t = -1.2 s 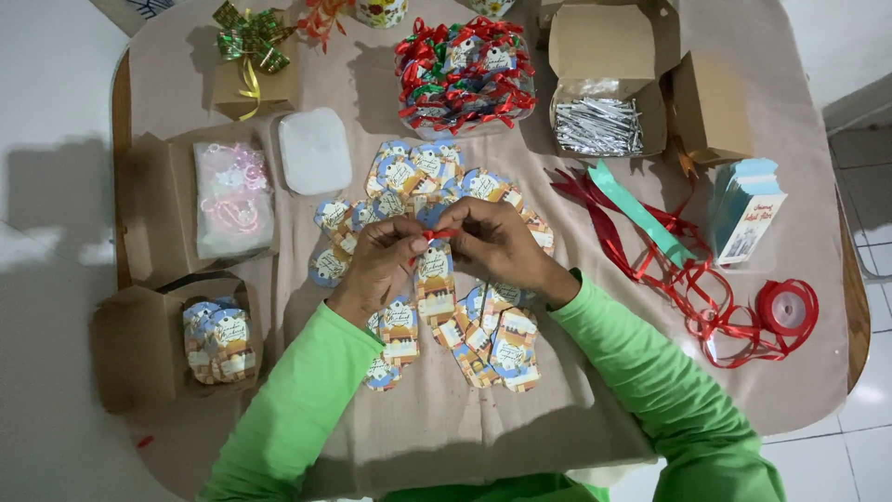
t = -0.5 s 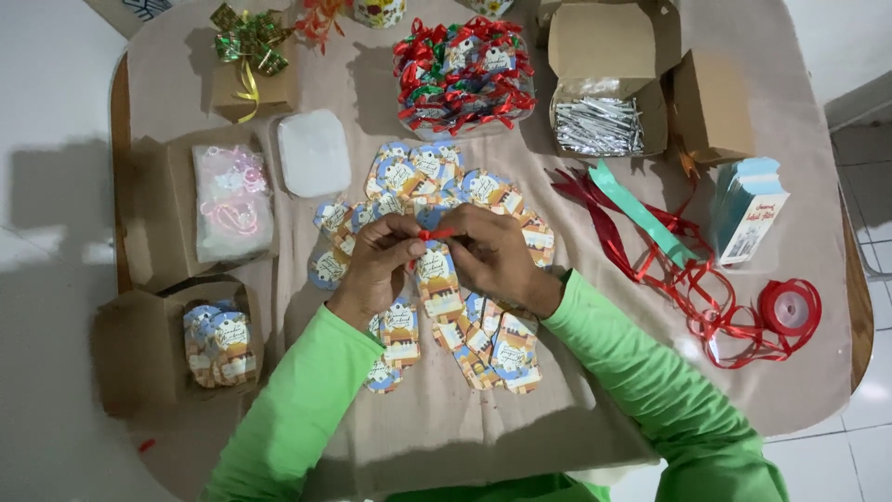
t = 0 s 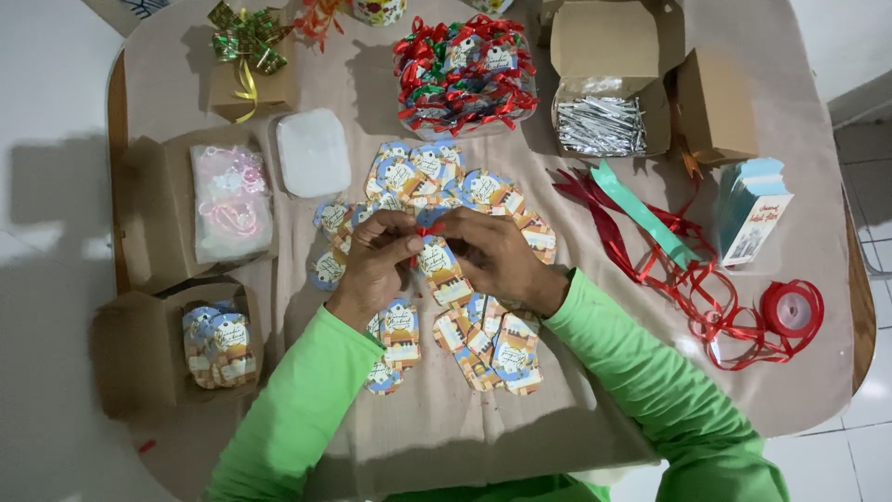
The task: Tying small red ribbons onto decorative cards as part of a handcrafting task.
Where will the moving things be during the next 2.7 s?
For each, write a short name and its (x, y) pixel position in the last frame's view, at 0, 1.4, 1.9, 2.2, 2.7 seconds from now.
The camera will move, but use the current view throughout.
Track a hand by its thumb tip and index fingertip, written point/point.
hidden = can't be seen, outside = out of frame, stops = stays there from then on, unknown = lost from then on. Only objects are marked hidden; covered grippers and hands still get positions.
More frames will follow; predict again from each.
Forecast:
decorative card with red ribbon bow: (442, 268) (424, 279) (420, 278) (422, 281) (432, 285)
left hand: (420, 241)/(412, 225) (425, 247)/(425, 248) (419, 240)/(425, 250) (419, 238)/(421, 245) (430, 246)/(437, 248)
right hand: (447, 240)/(422, 229) (435, 251)/(429, 245) (440, 253)/(431, 250) (445, 243)/(438, 248) (458, 243)/(443, 239)

